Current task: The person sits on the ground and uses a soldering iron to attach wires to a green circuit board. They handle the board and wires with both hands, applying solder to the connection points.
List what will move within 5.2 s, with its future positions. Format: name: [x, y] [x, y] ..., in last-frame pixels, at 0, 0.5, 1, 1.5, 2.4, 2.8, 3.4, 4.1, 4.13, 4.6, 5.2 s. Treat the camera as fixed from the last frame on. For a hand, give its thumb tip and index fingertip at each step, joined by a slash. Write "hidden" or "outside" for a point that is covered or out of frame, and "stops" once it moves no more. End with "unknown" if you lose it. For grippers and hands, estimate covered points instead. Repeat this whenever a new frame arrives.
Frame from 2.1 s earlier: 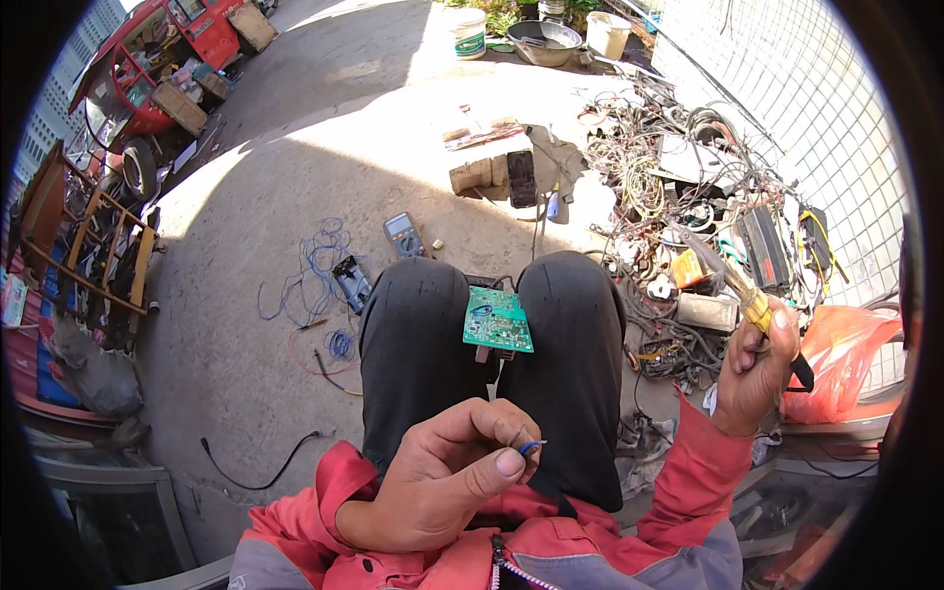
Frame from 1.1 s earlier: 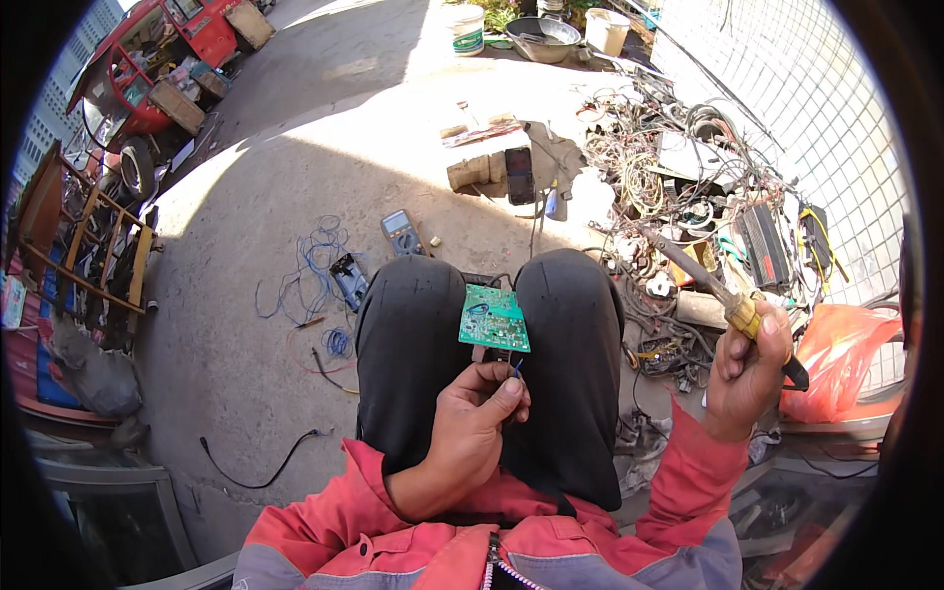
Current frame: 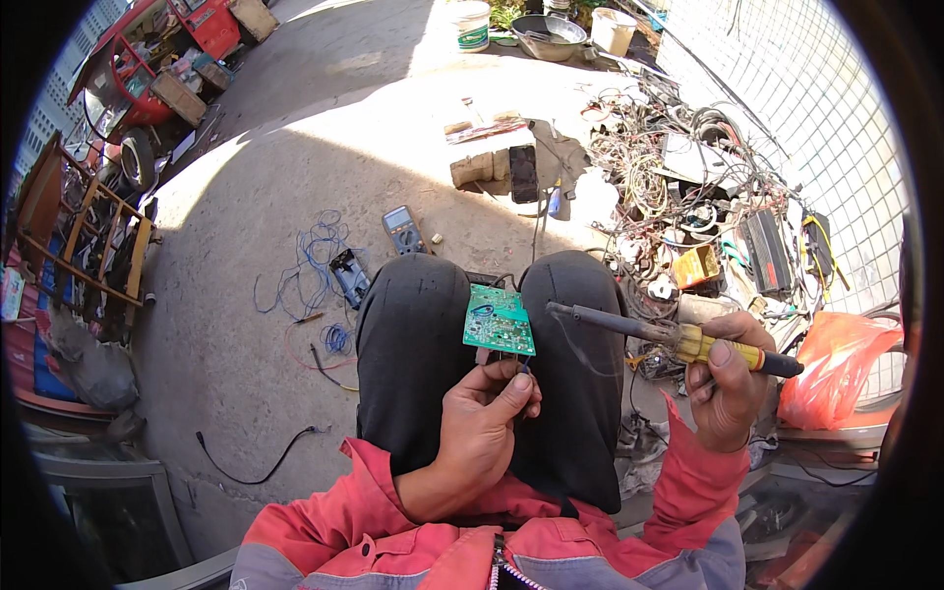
yellow-handled soldering iron: [687, 342] [683, 344] [681, 341] [680, 343] [686, 353] [689, 358] [703, 357] [706, 357] [706, 357] [694, 351] [617, 322]
right hand: [726, 343]/[709, 329] [721, 336]/[703, 335] [720, 328]/[701, 330] [719, 329]/[701, 331] [724, 343]/[706, 342] [727, 353]/[710, 346] [739, 351]/[724, 341] [740, 350]/[727, 342] [740, 350]/[726, 343] [732, 363]/[718, 337] [594, 366]/[612, 337]

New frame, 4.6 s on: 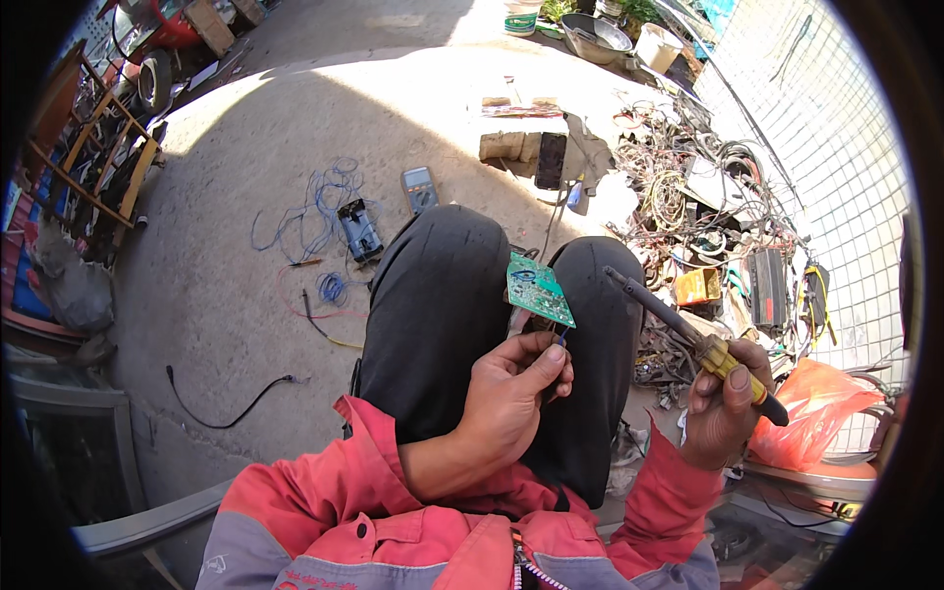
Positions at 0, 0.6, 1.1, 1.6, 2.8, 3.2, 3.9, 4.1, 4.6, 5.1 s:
yellow-handled soldering iron: [711, 353] [654, 308] [625, 304] [629, 307] [629, 277] [634, 264] [649, 257] [650, 258] stops
black cable with blue and brown wire ends: [559, 341] [559, 342] [560, 354] [559, 352] [562, 344] [567, 330] [567, 314] stops
left hand: [559, 349]/[563, 351] [559, 351]/[563, 351] [556, 363]/[562, 359] [556, 359]/[562, 355] [559, 353]/[564, 348] [565, 339]/[569, 332] [569, 321]/[571, 316] stops
right hand: [746, 368]/[732, 345] [623, 348]/[650, 321] [590, 332]/[613, 320] [589, 332]/[620, 323] [599, 302]/[623, 290] [604, 295]/[630, 276] [605, 291]/[652, 260] [608, 292]/[652, 264] [613, 293]/[655, 268] [615, 294]/[656, 271]

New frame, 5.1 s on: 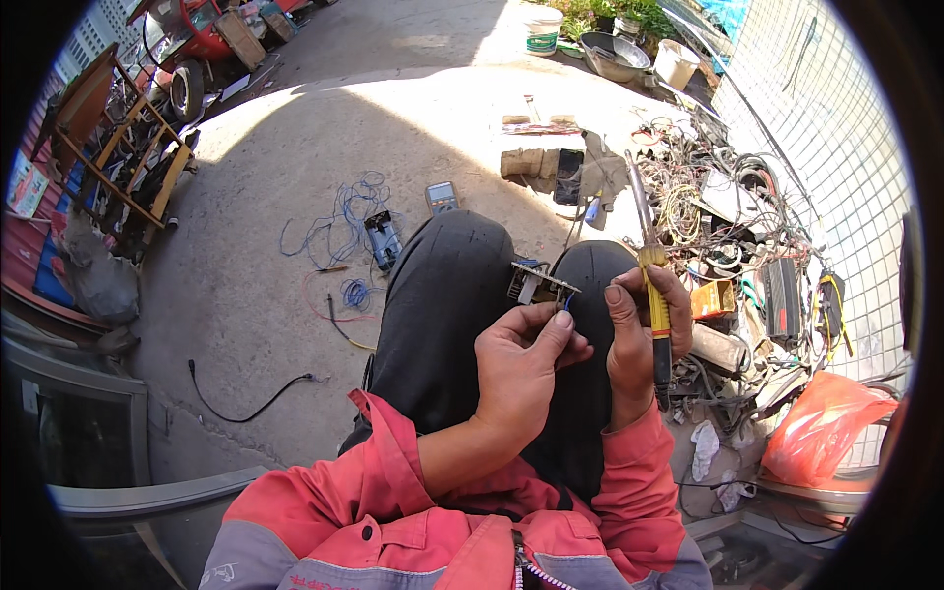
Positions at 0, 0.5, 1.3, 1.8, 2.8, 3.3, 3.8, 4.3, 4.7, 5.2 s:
yellow-handled soldering iron: [652, 261] [665, 262] [712, 262] [682, 251] [673, 244] [673, 245] [678, 246] [682, 260] [682, 268] [684, 280]
black cable with blue and brown wire ends: [564, 312] [564, 312] [551, 329] [543, 327] stops
right hand: [614, 293]/[652, 269] [666, 291]/[675, 265] [757, 247]/[731, 250] [720, 226]/[704, 238] [702, 216]/[690, 231] [701, 216]/[691, 231] [705, 224]/[695, 238] [713, 247]/[704, 260] [711, 255]/[702, 268] [710, 287]/[707, 280]

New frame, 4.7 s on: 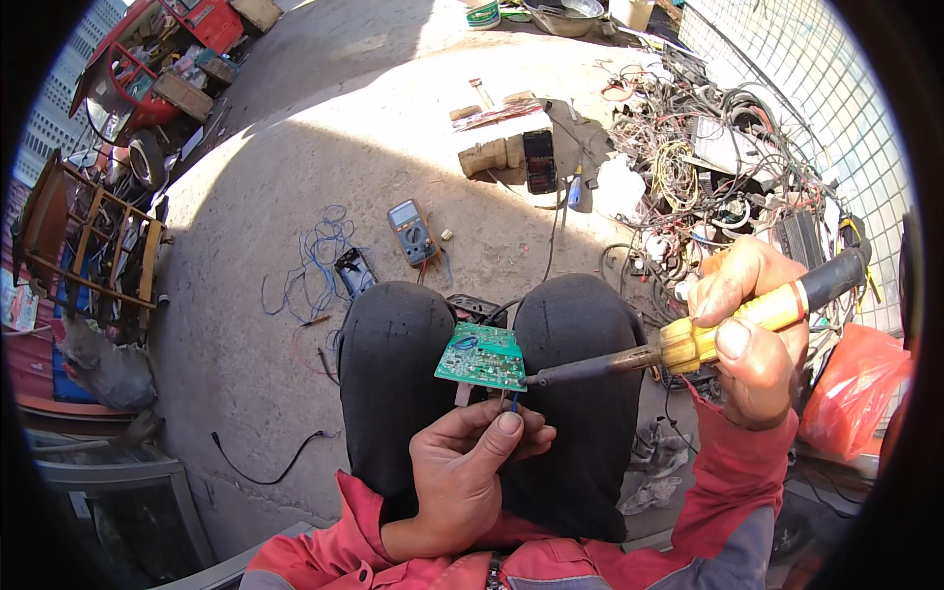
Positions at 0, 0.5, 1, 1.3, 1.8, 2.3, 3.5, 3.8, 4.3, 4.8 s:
yellow-handled soldering iron: [681, 347] [682, 382] [680, 404] [680, 403] [680, 403] [702, 389] [711, 359] [712, 356] [720, 343] [727, 335]
right hand: [726, 331]/[712, 335] [718, 405]/[718, 368] [710, 431]/[714, 393] [714, 428]/[715, 392] [710, 430]/[715, 392] [744, 416]/[742, 376] [763, 350]/[755, 330] [766, 344]/[755, 328] [773, 330]/[760, 315] [784, 331]/[760, 311]

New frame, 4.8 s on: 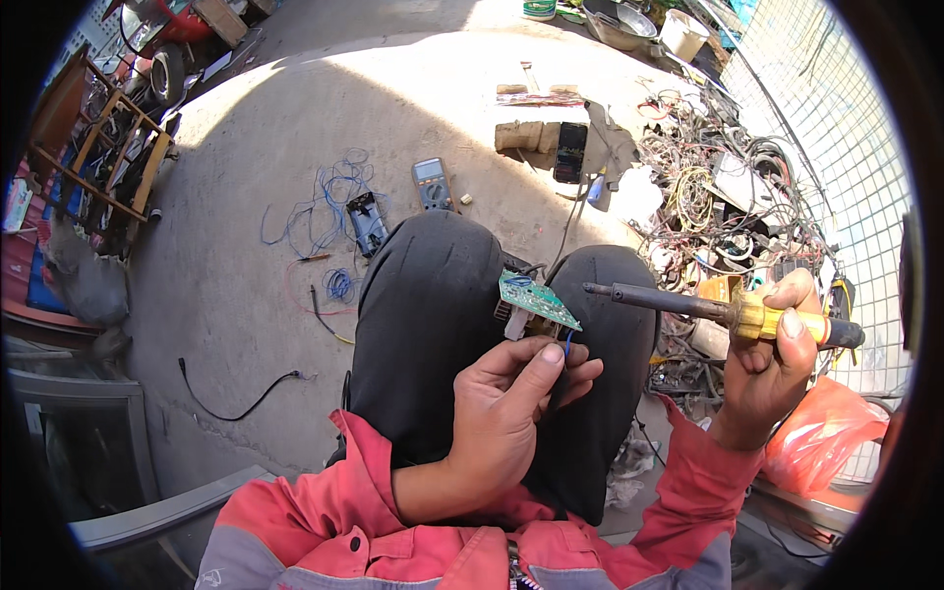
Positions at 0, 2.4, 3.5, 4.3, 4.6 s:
yellow-handled soldering iron: [746, 316] [748, 296] [750, 285] stops
left hand: [549, 352]/[565, 344] [559, 345]/[575, 340] [564, 339]/[579, 340] [565, 331]/[577, 336] [566, 331]/[577, 337]
right hand: [794, 317]/[773, 302] [792, 287]/[775, 277] [790, 276]/[771, 267] unknown

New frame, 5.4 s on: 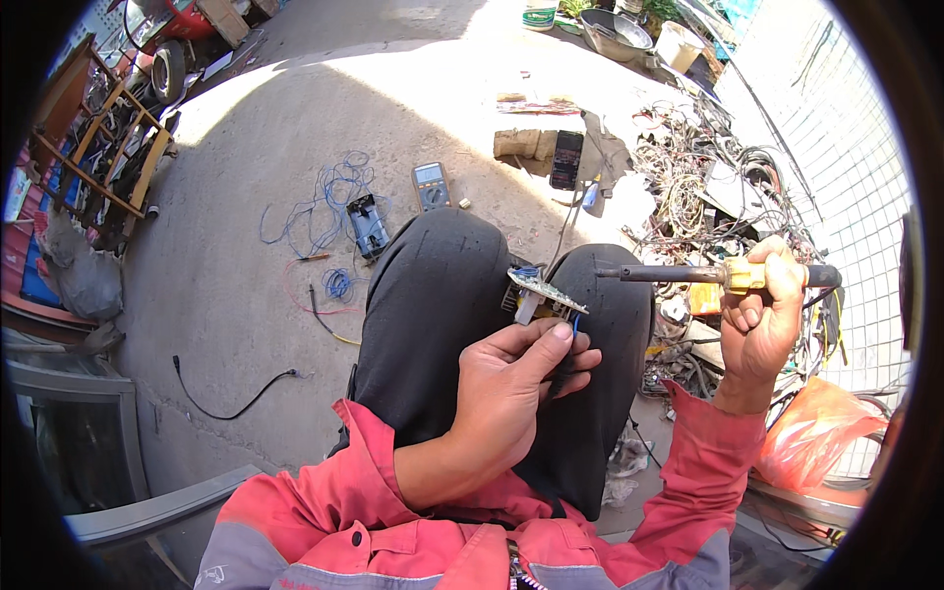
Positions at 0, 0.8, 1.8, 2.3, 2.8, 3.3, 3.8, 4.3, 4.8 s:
yellow-handled soldering iron: [739, 276] [697, 253] [693, 251] [693, 250] [696, 254] [709, 252] [770, 255] [772, 284] [771, 299]
black cable with blue and brown wire ends: [569, 339] [555, 352] [556, 351] [552, 349] [552, 349] [552, 348] [551, 348] [546, 351] [535, 364]
left hand: [561, 329]/[572, 328] [542, 340]/[557, 345] stops
right hand: [778, 256]/[760, 262] [738, 217]/[723, 235] [730, 215]/[715, 238] [729, 216]/[712, 232] [733, 221]/[716, 232] [748, 218]/[730, 232] [805, 245]/[789, 246] [799, 284]/[785, 273] [796, 301]/[783, 291]

